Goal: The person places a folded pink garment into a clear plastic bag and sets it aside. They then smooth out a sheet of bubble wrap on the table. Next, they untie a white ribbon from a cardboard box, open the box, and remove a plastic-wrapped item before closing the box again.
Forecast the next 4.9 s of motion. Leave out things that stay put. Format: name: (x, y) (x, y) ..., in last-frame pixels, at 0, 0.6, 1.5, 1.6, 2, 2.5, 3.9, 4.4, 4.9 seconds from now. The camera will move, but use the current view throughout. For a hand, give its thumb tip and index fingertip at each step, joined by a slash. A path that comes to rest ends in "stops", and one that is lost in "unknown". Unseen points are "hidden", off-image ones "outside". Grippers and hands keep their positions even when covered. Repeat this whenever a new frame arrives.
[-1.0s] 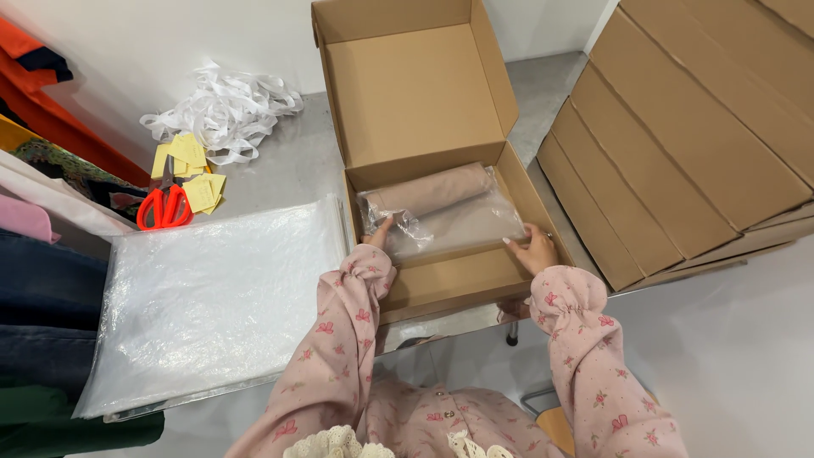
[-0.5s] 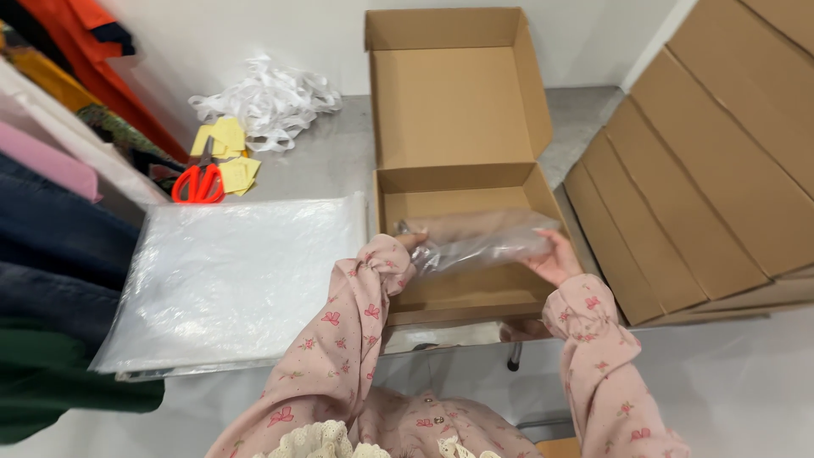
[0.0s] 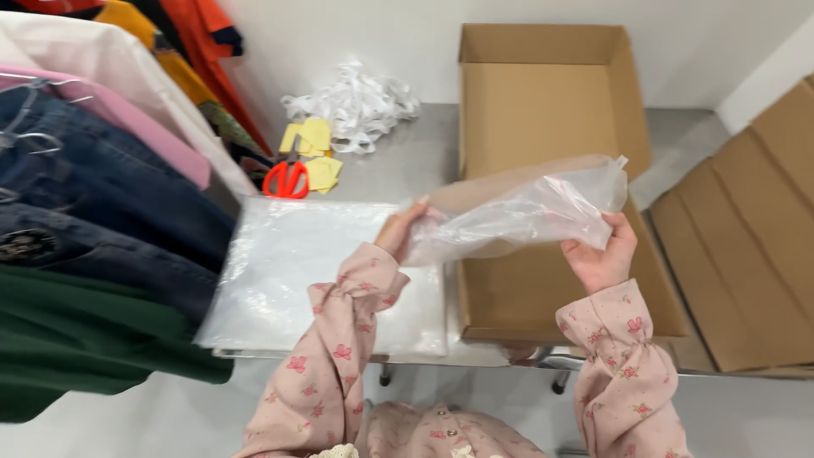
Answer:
plastic-wrapped beige garment: (515, 210) (350, 198) (340, 233) stops
cardboard box with hinged lid: (555, 248) (555, 248) (555, 248) (555, 248) (550, 213) (560, 208) (577, 268) (577, 273) (554, 262)
left hand: (426, 200)/(439, 212) (306, 176)/(305, 187) (408, 198)/(402, 198) (430, 186)/(421, 189) (464, 158)/(445, 171) (452, 134)/(425, 150) (456, 206)/(449, 205) (457, 225)/(441, 219) (464, 274)/(450, 237)
right hand: (599, 217)/(593, 201) (429, 195)/(428, 194) (546, 234)/(540, 220) (585, 242)/(578, 226) (713, 270)/(704, 257) (715, 269)/(704, 257) (710, 255)/(715, 236) (740, 373)/(688, 318) (660, 371)/(645, 330)

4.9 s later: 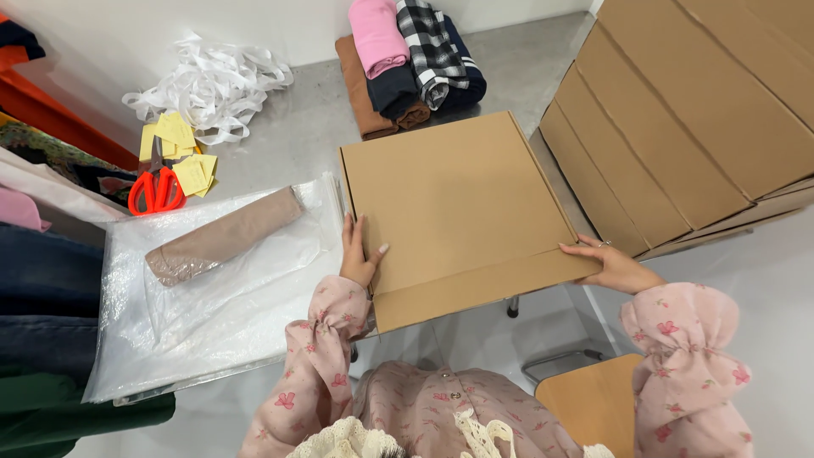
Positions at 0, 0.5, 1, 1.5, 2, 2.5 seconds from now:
left hand: (385, 245)/(362, 212) (383, 261)/(356, 255) (387, 257)/(372, 256) (385, 263)/(364, 264) (388, 265)/(366, 264) (381, 234)/(376, 258)
right hand: (575, 285)/(558, 250) (547, 251)/(577, 219) (540, 249)/(558, 240) (543, 247)/(560, 236) (518, 274)/(548, 222) (516, 270)/(555, 228)

